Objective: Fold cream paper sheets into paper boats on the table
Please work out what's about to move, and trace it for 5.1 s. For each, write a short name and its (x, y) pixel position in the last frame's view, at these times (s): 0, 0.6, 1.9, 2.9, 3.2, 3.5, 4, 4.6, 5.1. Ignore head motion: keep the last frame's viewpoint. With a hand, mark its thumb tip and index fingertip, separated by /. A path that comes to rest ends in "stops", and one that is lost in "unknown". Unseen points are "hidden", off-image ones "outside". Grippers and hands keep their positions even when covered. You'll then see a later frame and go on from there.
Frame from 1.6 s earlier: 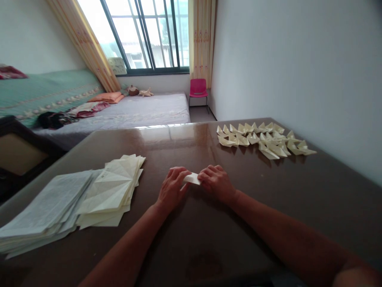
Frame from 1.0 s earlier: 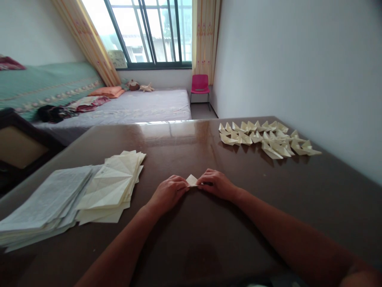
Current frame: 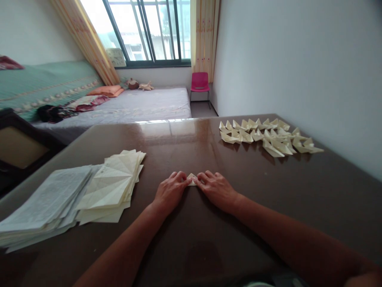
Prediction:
cream paper folded into a boat: (192, 180) (194, 181) (197, 179) (195, 181) (196, 183) stops
left hand: (187, 185)/(194, 182) (185, 188)/(187, 186) (196, 183)/(196, 179) (195, 184)/(199, 171) (194, 184)/(199, 170) (197, 185)/(202, 182) (196, 185)/(203, 181) (197, 187)/(202, 172) (193, 187)/(201, 172)
right hand: (201, 188)/(193, 179) (207, 185)/(203, 184) (200, 183)/(200, 181) (195, 188)/(195, 180) stops

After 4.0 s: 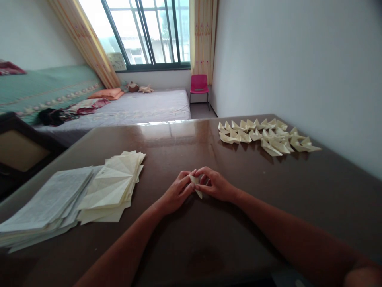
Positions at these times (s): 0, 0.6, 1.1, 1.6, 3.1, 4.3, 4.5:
left hand: (195, 184)/(201, 180) (196, 186)/(201, 171) (193, 186)/(200, 171) (190, 185)/(192, 181) (190, 197)/(197, 199) (197, 197)/(197, 177) (194, 195)/(195, 178)
right hand: (196, 188)/(195, 179) (198, 187)/(195, 178) (200, 185)/(195, 180) (202, 184)/(197, 182) (204, 200)/(198, 195) (199, 188)/(195, 179) (198, 189)/(195, 178)

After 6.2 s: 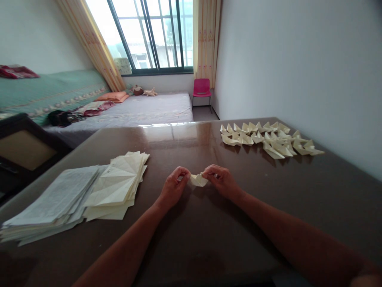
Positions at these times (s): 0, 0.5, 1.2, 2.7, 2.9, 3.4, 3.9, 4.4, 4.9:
cream paper folded into a boat: (199, 180) (197, 170) (198, 172) (196, 172) (196, 174) (200, 179) (196, 177) (196, 177) (198, 174)
left hand: (190, 175)/(189, 177) (183, 170)/(183, 171) (188, 176)/(188, 170) (190, 174)/(188, 175) (191, 175)/(187, 179) (196, 180)/(192, 185) (193, 182)/(189, 183) (190, 183)/(189, 180) (184, 179)/(186, 180)
right hand: (203, 175)/(204, 178) (208, 168)/(207, 168) (208, 167)/(206, 166) (207, 169)/(208, 170) (206, 171)/(206, 170) (200, 184)/(204, 182) (202, 178)/(203, 179) (205, 176)/(204, 179) (211, 174)/(207, 170)

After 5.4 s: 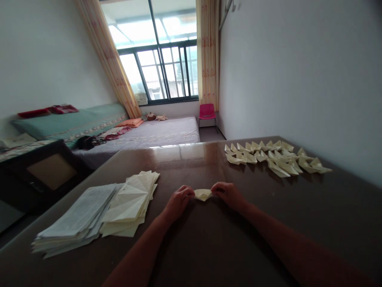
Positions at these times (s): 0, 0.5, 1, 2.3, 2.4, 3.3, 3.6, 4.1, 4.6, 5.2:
cream paper folded into a boat: (203, 195) (200, 193) (205, 183) hidden hidden (282, 174) (268, 169) stops
creased cream paper sheet: (131, 198) (131, 198) (131, 198) (131, 198) (131, 198) (131, 198) (131, 198) (131, 198) (132, 202) (208, 189)
left hand: (191, 196)/(195, 198) (189, 193)/(190, 196) (188, 192)/(190, 182) (190, 190)/(191, 185) (190, 190)/(190, 185) (190, 191)/(191, 186) (187, 190)/(192, 188) (155, 204)/(155, 181) (129, 212)/(132, 201) (218, 205)/(217, 204)

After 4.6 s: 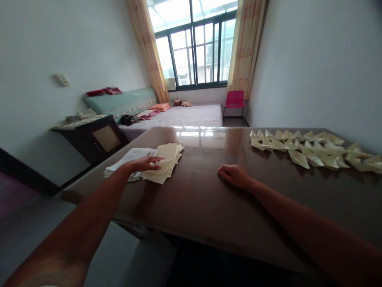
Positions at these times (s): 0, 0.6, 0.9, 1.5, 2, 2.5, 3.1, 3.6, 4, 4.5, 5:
creased cream paper sheet: (162, 160) (226, 162) (227, 162) (224, 159) (224, 158) (224, 157) (222, 156) (223, 154) (226, 159) (223, 156) (223, 157)
left hand: (160, 166)/(162, 160) (234, 177)/(233, 177) (215, 180)/(227, 172) (215, 158)/(214, 149) (215, 162)/(217, 163) (225, 172)/(230, 167) (218, 167)/(221, 165) (218, 162)/(222, 159) (218, 163)/(223, 163) (210, 166)/(220, 168) (212, 164)/(216, 167)
right hand: (221, 173)/(219, 175) (235, 153)/(231, 147) (246, 181)/(231, 161) (233, 160)/(235, 152) (233, 160)/(230, 159) (234, 161)/(231, 161) (234, 169)/(231, 166) (228, 164)/(224, 165) (232, 166)/(228, 166) (230, 158)/(236, 164) (229, 159)/(232, 162)

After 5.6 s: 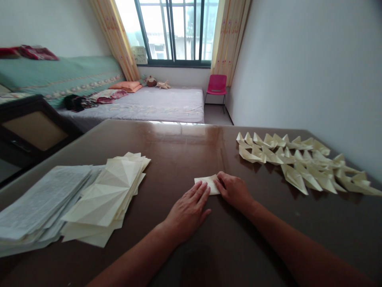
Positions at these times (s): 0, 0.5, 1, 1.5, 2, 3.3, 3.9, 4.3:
left hand: (210, 211)/(211, 189) (210, 211)/(211, 191) (209, 213)/(211, 193) (208, 214)/(212, 194) (201, 205)/(206, 198) (198, 187)/(200, 181) (201, 200)/(207, 196) (205, 203)/(209, 192)
right hand: (216, 181)/(219, 184) (216, 181)/(219, 183) (216, 181)/(216, 179) (216, 182)/(212, 174) (214, 188)/(214, 192) (223, 172)/(220, 162) (216, 182)/(212, 171) (220, 179)/(214, 172)

